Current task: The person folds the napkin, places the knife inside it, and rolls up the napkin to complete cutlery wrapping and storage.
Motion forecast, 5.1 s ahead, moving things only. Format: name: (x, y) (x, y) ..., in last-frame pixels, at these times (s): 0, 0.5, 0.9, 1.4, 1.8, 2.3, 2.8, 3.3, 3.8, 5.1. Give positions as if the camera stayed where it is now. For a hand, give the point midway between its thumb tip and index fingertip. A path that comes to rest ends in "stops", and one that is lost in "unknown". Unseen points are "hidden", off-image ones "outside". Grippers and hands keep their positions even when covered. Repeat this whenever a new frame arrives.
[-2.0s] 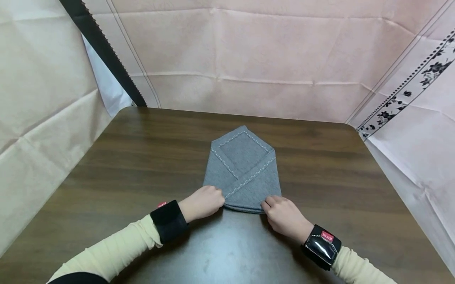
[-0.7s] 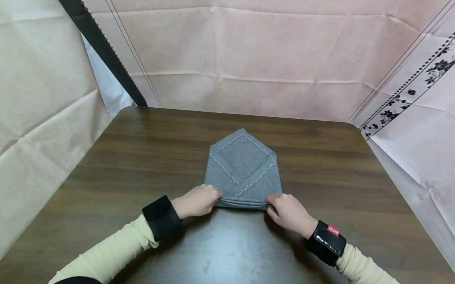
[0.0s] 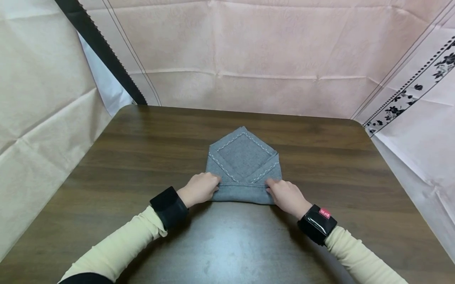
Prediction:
gray cloth napkin: (244, 170) (244, 169) (243, 168) (244, 169) (244, 169) (247, 176) (248, 177) (247, 176) (248, 174) (247, 185)
left hand: (216, 189) (224, 190) (229, 203) (214, 193) (208, 196) (208, 202) (210, 189) (210, 178) (209, 178) (206, 198)
right hand: (267, 190) (267, 185) (270, 189) (270, 195) (270, 193) (281, 206) (284, 194) (286, 187) (285, 187) (286, 205)

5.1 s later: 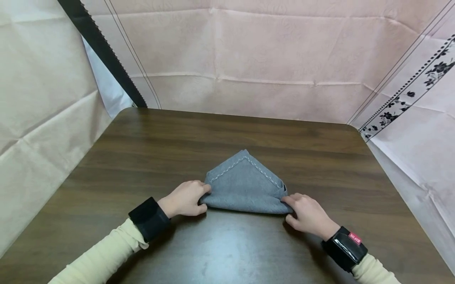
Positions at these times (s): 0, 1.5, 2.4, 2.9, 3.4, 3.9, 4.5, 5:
left hand: (206, 199) (205, 182) (219, 190) (217, 189) (210, 193) (206, 182) (213, 173) (222, 182)
right hand: (284, 206) (282, 188) (276, 191) (277, 196) (282, 204) (283, 196) (283, 177) (267, 190)

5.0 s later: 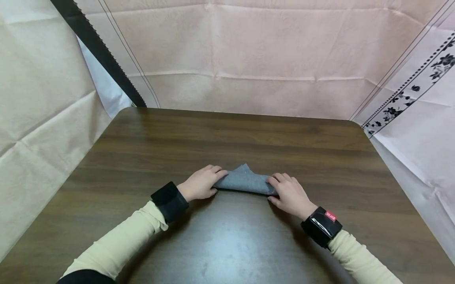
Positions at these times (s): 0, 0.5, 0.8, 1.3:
gray cloth napkin: (245, 181) (244, 196) (244, 191) hidden
left hand: (220, 181) (217, 191) (216, 183) unknown

